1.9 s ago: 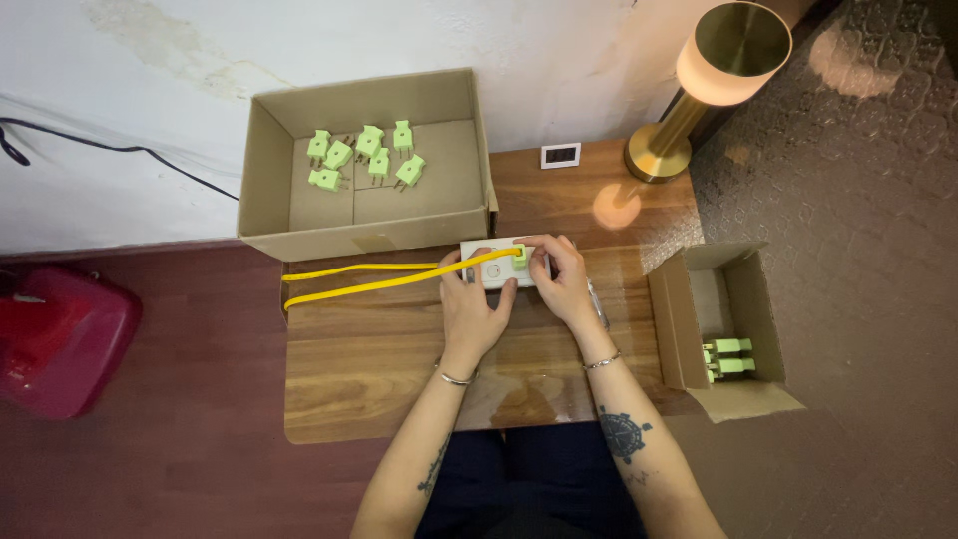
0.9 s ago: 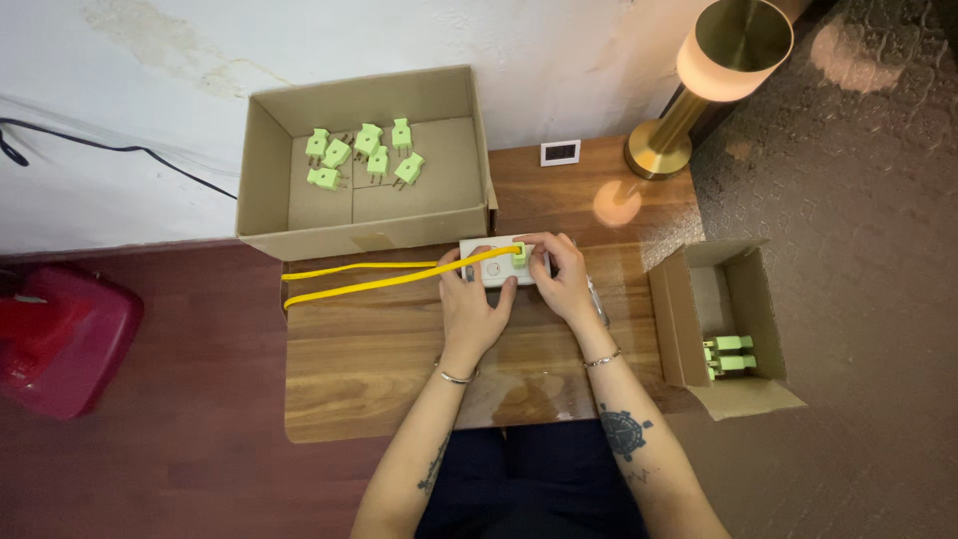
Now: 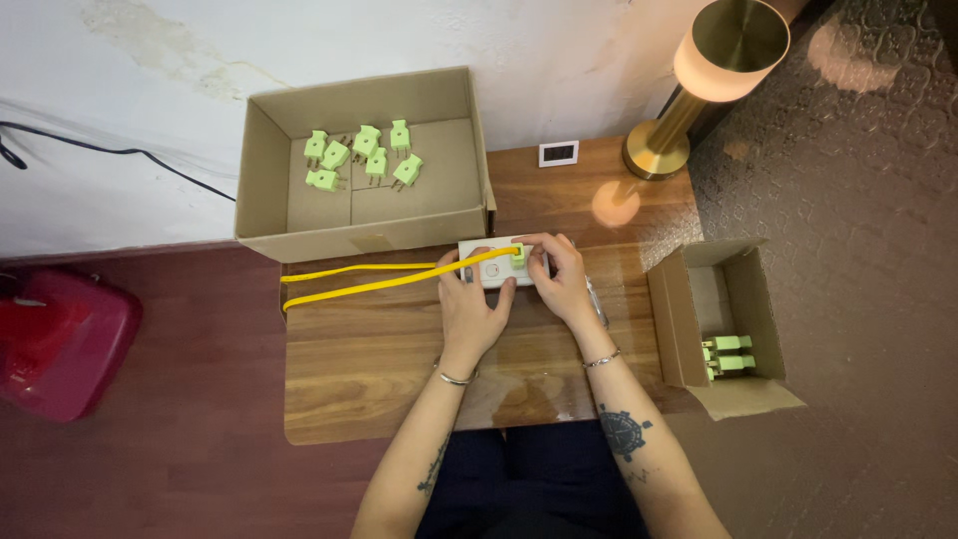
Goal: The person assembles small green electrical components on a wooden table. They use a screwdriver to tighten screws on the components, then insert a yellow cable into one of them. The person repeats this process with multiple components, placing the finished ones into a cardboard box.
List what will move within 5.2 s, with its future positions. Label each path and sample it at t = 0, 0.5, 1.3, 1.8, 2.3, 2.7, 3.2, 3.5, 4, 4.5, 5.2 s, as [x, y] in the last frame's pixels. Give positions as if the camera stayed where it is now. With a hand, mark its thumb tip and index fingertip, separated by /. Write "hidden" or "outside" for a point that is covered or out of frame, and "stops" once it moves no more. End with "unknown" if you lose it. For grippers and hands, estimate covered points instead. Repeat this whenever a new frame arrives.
left hand: [514, 279]/[486, 249] [514, 279]/[486, 248] [515, 277]/[496, 248] [514, 278]/[496, 248] [486, 263]/[470, 241] [489, 263]/[466, 241] [490, 263]/[465, 241] [496, 264]/[469, 242] [496, 262]/[468, 241] [515, 277]/[480, 240] [518, 279]/[486, 240]

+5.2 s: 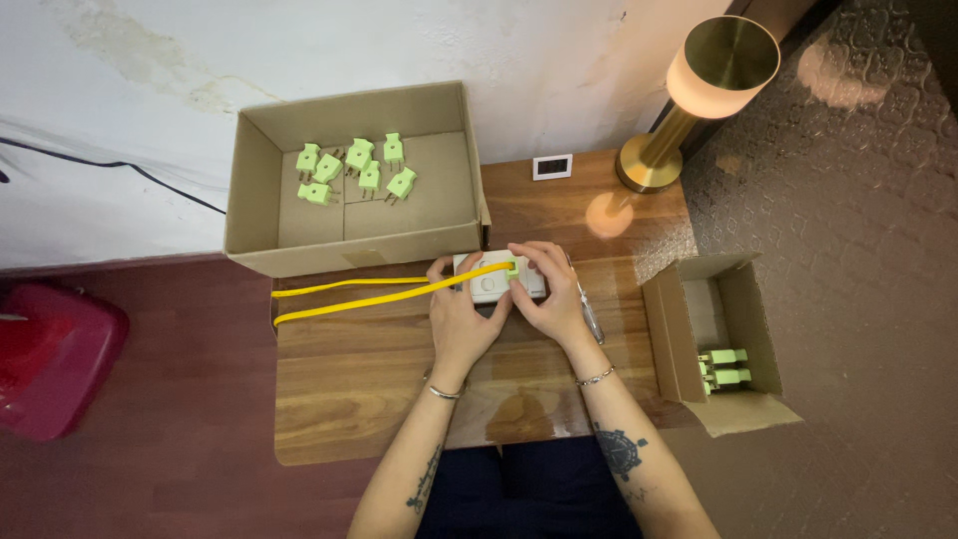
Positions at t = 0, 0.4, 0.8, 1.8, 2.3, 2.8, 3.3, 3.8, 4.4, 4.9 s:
green two-pin plug on yellow cable: [512, 271] [513, 270] [512, 269] [512, 268] [512, 270] [520, 266] [528, 272] [537, 279] [533, 338] [540, 330]
left hand: [514, 295]/[481, 255] [512, 296]/[482, 255] [510, 294]/[484, 254] [513, 296]/[488, 254] [516, 294]/[488, 254] [518, 292]/[488, 251] [513, 293]/[480, 251] [511, 326]/[494, 326] [535, 352]/[538, 326] [547, 342]/[536, 322]
right hand: [511, 284]/[509, 248] [508, 281]/[504, 250] [505, 281]/[501, 253] [502, 280]/[503, 258] [501, 281]/[504, 260] [510, 278]/[510, 257] [520, 279]/[521, 255] [529, 289]/[537, 272] [550, 351]/[539, 334] [579, 320]/[605, 309]

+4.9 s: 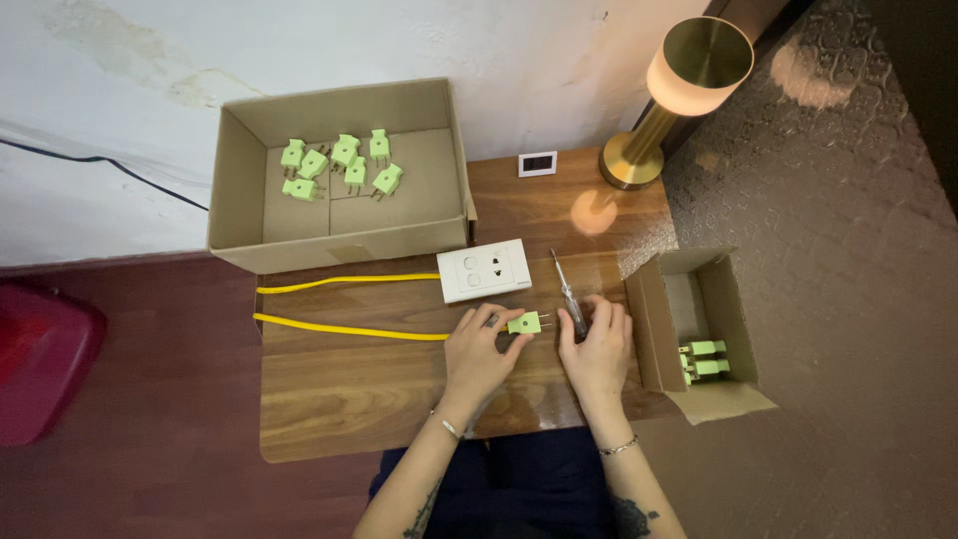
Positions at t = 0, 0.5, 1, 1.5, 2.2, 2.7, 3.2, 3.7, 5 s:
clear-handled tester screwdriver: [570, 299] [574, 303] [568, 302] [546, 297] [544, 295] [535, 295] [523, 295] [532, 296] [523, 303]
right hand: [563, 313]/[589, 301] [572, 314]/[586, 317] [567, 305]/[575, 298] [539, 303]/[549, 289] [532, 302]/[545, 285] [523, 304]/[532, 294] [520, 306]/[513, 299] [535, 316]/[531, 286] [534, 311]/[517, 305]

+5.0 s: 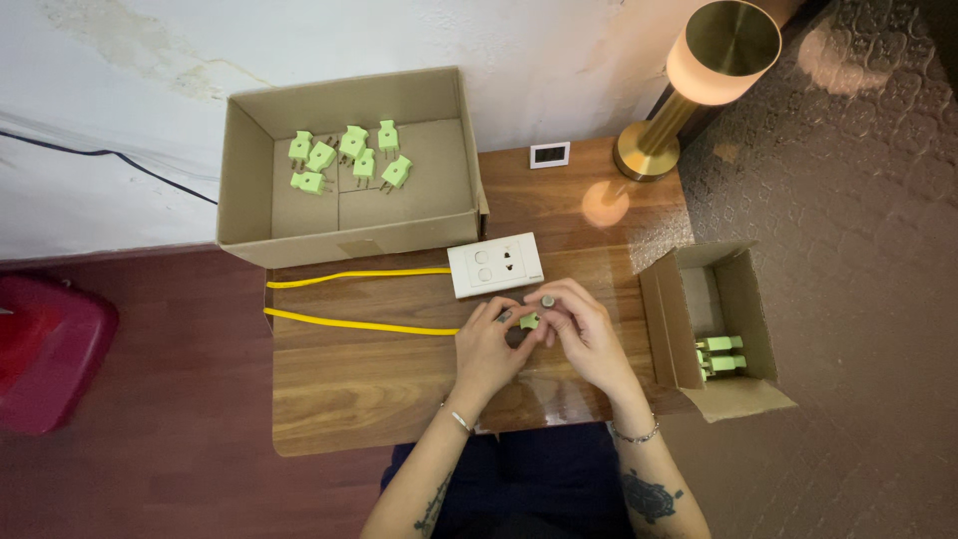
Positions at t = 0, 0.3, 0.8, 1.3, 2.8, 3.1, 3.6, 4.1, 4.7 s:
right hand: [549, 307]/[531, 301] [529, 323]/[538, 293] [555, 301]/[532, 287] [535, 314]/[540, 303] [534, 319]/[545, 306] [548, 310]/[533, 300] [530, 319]/[545, 303] [554, 303]/[534, 284] [534, 320]/[540, 306]

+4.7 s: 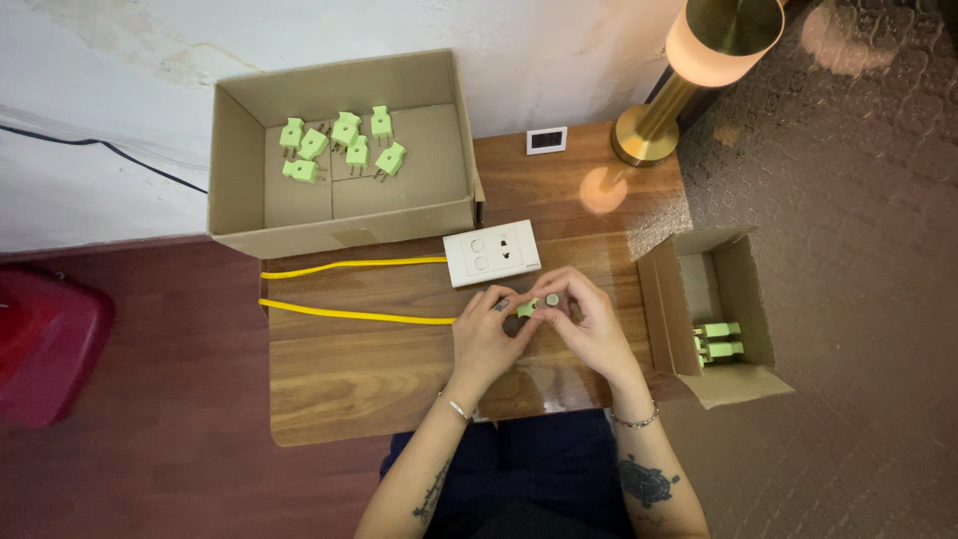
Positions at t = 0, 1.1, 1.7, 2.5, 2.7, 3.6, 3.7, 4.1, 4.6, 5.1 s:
clear-handled tester screwdriver: [546, 301] [546, 292] [546, 302] [549, 300] [546, 295] [568, 291] [583, 285] [587, 277] stops
right hand: [531, 309]/[537, 295] [547, 296]/[532, 283] [527, 311]/[535, 295] [528, 310]/[537, 288] [545, 297]/[532, 287] [563, 293]/[566, 279] [574, 287]/[585, 277] [584, 287]/[587, 285] [581, 292]/[579, 287] [570, 303]/[565, 289]

